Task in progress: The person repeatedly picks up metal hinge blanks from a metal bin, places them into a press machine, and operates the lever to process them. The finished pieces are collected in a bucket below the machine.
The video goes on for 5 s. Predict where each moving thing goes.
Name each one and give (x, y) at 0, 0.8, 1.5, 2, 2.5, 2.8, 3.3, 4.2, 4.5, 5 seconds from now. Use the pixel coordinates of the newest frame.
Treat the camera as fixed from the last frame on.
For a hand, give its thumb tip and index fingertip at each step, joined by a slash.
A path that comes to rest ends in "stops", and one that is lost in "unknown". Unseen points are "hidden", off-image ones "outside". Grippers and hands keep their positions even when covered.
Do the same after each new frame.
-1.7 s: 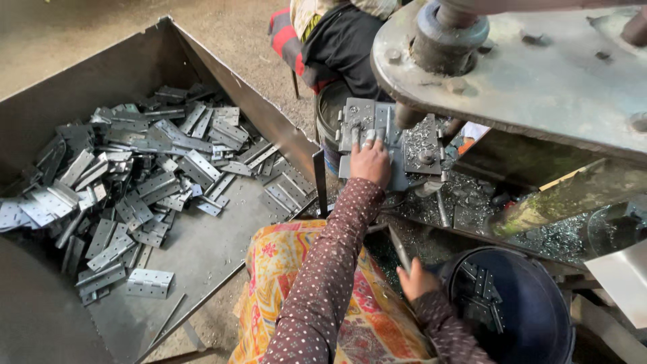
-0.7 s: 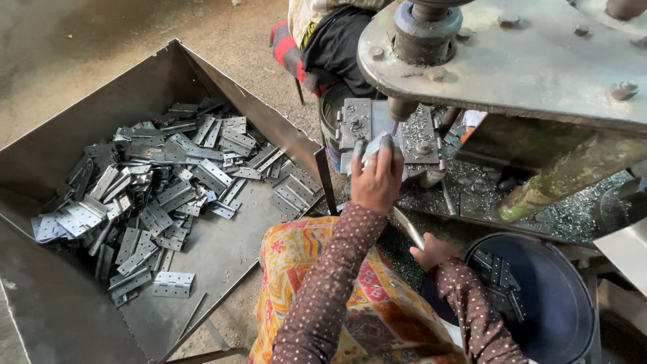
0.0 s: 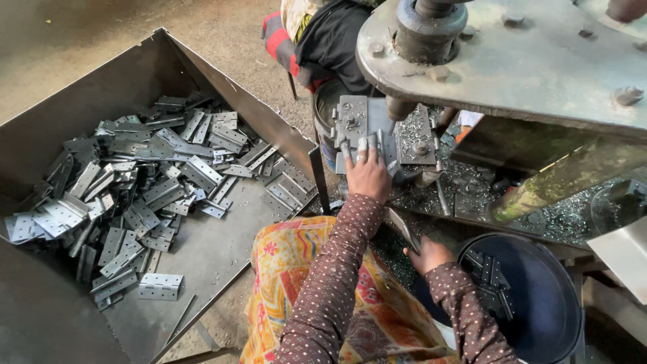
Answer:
metal press lever handle: (403, 230) (405, 235) (405, 226) (413, 237) (417, 233) (411, 230) (406, 234) (408, 239) (406, 243) (403, 242)
steel hinge with holes: (378, 152) (384, 137) (383, 112) (384, 124) (384, 124) (384, 124) (384, 124) (384, 124) (385, 112) (381, 106)
steel hinge with holes: (160, 286) (160, 286) (160, 286) (160, 286) (164, 287) (189, 267) (345, 189) (382, 169) (384, 153) (382, 145)
left hand: (385, 164)/(378, 148) (382, 167)/(380, 159) (379, 157)/(378, 155) (305, 182)/(303, 168) (178, 291)/(148, 280) (198, 273)/(196, 262) (354, 207)/(356, 199) (385, 190)/(381, 175) (382, 175)/(380, 163) (381, 166)/(381, 161)
right hand: (406, 252)/(423, 250) (405, 258)/(420, 250) (407, 258)/(424, 253) (411, 263)/(427, 262) (418, 259)/(437, 265) (412, 255)/(432, 259) (405, 257)/(425, 256) stops

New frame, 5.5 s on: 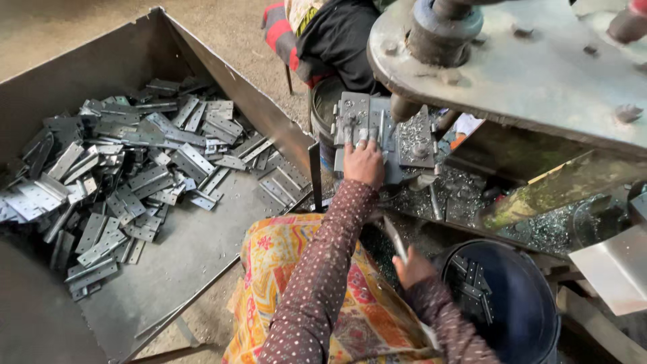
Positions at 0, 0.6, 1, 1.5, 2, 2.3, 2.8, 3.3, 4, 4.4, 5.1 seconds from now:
steel hinge with holes: (380, 127) (378, 119) (386, 162) (379, 150) (377, 172) (376, 150) (380, 137) (377, 128) (377, 119) (385, 125) (385, 125)
steel hinge with holes: (277, 192) (277, 192) (277, 192) (277, 192) (277, 192) (277, 192) (277, 192) (277, 192) (277, 192) (271, 196) (258, 203)
left hand: (377, 156)/(376, 153) (376, 148)/(374, 146) (379, 195)/(384, 182) (385, 175)/(383, 171) (379, 186)/(373, 170) (377, 168)/(372, 152) (378, 157)/(376, 148) (376, 156)/(375, 156) (379, 155)/(378, 154) (292, 155)/(298, 147) (252, 216)/(249, 210)
right hand: (396, 256)/(411, 250) (391, 259)/(405, 252) (399, 243)/(417, 242) (393, 248)/(411, 245) (395, 249)/(416, 244) (392, 252)/(408, 244) (395, 253)/(411, 248) (393, 256)/(410, 249) (390, 260)/(403, 258) (403, 261)/(420, 261) (404, 257)/(419, 259)

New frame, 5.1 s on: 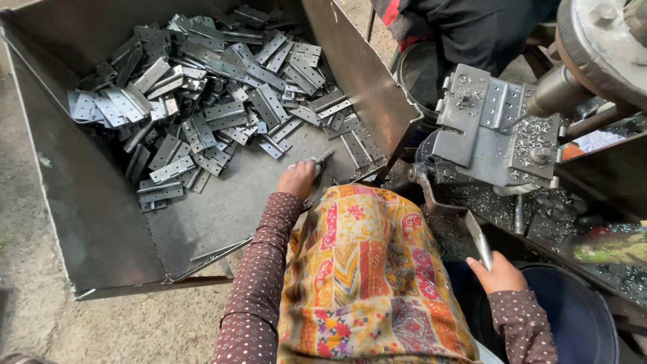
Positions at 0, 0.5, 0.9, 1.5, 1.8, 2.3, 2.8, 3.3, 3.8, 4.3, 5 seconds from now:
metal press lever handle: (477, 238) (474, 239) (475, 237) (463, 231) (468, 233) (467, 235) (457, 242) (458, 240) (458, 240) (460, 241) (472, 235)
steel hinge with holes: (502, 105) (502, 105) (502, 105) (502, 105) (502, 105) (501, 109) (509, 97) (509, 86) hidden hidden hidden
steel hinge with holes: (321, 162) (328, 177) (328, 173) (338, 154) (539, 194) (522, 171) (528, 159) (528, 144) (531, 129) (539, 120) (541, 169)
left hand: (312, 174)/(311, 167) (316, 182)/(313, 171) (310, 181)/(308, 174) (325, 153)/(320, 146) (477, 189)/(486, 166) (482, 178)/(480, 158) (486, 168)/(486, 150) (486, 161)/(484, 150) (485, 154)/(483, 148) (487, 146)/(486, 142) (508, 172)/(507, 161)
right hand: (470, 260)/(485, 265) (466, 261)/(483, 265) (467, 260)/(484, 262) (457, 255)/(474, 256) (457, 255)/(480, 257) (460, 256)/(483, 258) (452, 260)/(473, 257) (453, 259)/(472, 259) (453, 258)/(472, 256) (453, 258)/(473, 257) (465, 254)/(485, 246)

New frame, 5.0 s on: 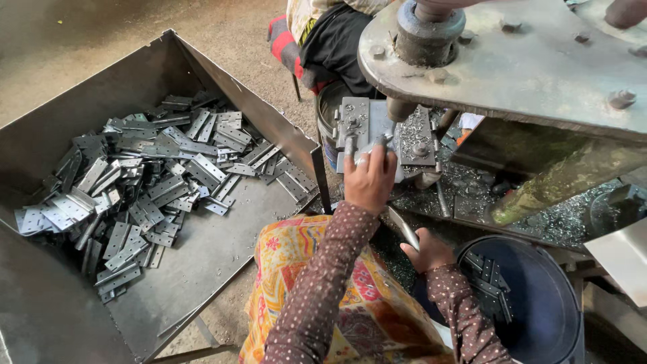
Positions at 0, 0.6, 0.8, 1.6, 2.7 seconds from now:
steel hinge with holes: (372, 152) (382, 153) (380, 145) (380, 142) (379, 121)
left hand: (389, 165)/(385, 156) (385, 170)/(379, 154) (381, 167)/(378, 157) (380, 164)/(377, 157) (378, 155)/(378, 149)
right hand: (402, 245)/(418, 233) (405, 246)/(424, 237) (404, 251)/(420, 248) stops

